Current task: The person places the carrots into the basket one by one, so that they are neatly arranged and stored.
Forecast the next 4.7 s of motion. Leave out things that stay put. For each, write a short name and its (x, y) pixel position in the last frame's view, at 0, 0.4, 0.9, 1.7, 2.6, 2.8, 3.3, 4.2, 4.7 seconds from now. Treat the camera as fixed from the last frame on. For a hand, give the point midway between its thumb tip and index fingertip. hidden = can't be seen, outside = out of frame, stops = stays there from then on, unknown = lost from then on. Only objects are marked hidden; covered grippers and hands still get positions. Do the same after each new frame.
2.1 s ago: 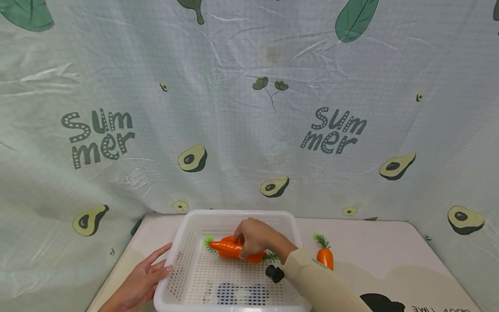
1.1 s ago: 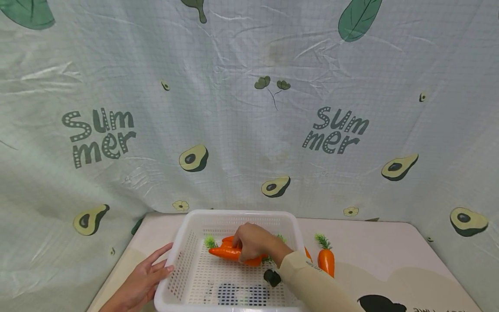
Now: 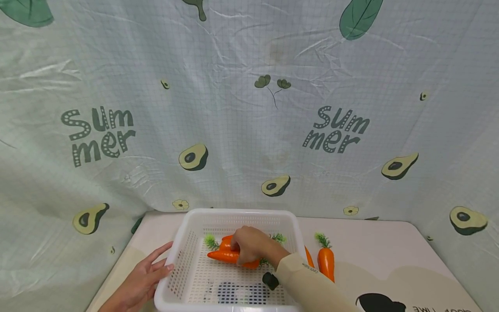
orange toy carrot: (327, 265) (327, 265) (327, 265) (327, 265) (327, 265) (327, 265) (327, 265) (327, 265) (340, 278)
right hand: (232, 259) (233, 261) (234, 262) (241, 244) (273, 234) (279, 235) (296, 233) (318, 243) (324, 253)

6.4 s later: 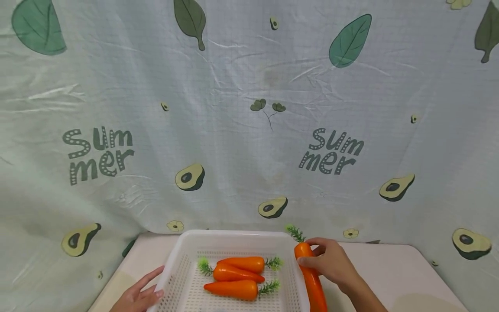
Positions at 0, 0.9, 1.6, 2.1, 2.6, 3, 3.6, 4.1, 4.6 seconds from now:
orange toy carrot: (311, 277) (293, 275) (286, 273) (278, 275) (272, 275) (267, 275) (259, 278) (253, 279) (247, 282)
right hand: (297, 252) (276, 256) (267, 253) (257, 259) (251, 260) (245, 263) (236, 266) (230, 269) (224, 272)

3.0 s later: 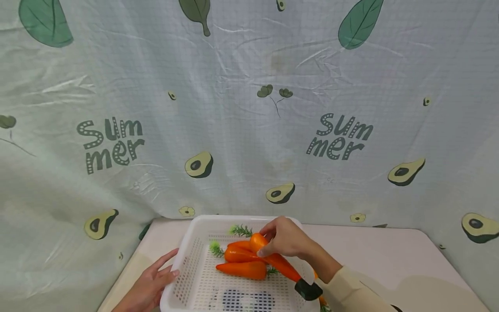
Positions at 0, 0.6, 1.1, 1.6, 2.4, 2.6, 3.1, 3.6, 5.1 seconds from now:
orange toy carrot: (275, 258) (268, 261) (262, 262) (257, 264) (251, 262) (251, 262) (250, 263) (247, 265) (246, 270)
right hand: (254, 247) (245, 250) (240, 253) (234, 255) (229, 256) (229, 257) (228, 258) (225, 260) (225, 266)

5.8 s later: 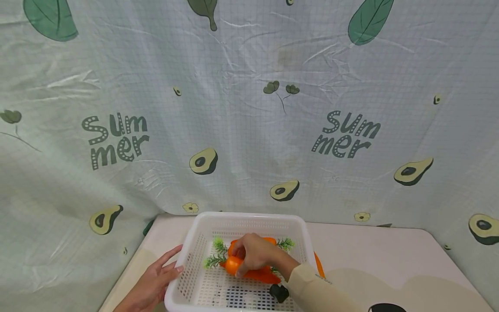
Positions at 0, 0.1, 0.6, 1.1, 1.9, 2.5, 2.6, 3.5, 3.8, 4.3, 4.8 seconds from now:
orange toy carrot: (251, 272) (251, 273) (252, 275) (251, 276) (249, 282) stops
right hand: (230, 267) (231, 268) (232, 270) (231, 273) (237, 259) (265, 246) (270, 245) (296, 245) (302, 245) (311, 248) (318, 253)

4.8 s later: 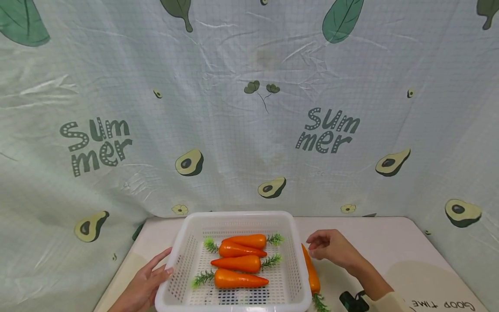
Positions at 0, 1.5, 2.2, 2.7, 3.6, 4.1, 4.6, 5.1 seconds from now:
orange toy carrot: (312, 273) (311, 271) (313, 268) (317, 264) (318, 259) (315, 256) (311, 255) (304, 255)
right hand: (305, 248) (305, 263) (307, 260) (309, 257) (309, 250) (306, 247) (302, 247) (295, 247)

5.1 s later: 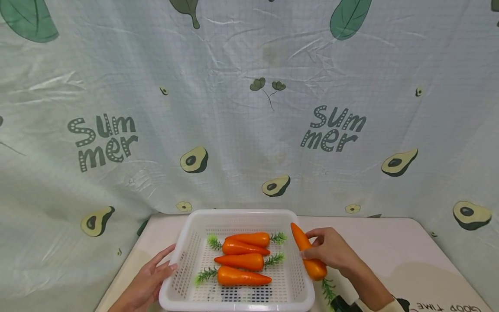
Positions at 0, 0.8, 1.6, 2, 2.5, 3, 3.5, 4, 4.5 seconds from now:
orange toy carrot: (309, 254) (297, 255) (283, 257) (278, 258) (270, 260) (263, 269) (257, 274) (255, 277) (253, 277)
right hand: (299, 246) (286, 249) (271, 252) (266, 255) (260, 260) (253, 269) (247, 274) (243, 277) (241, 278)

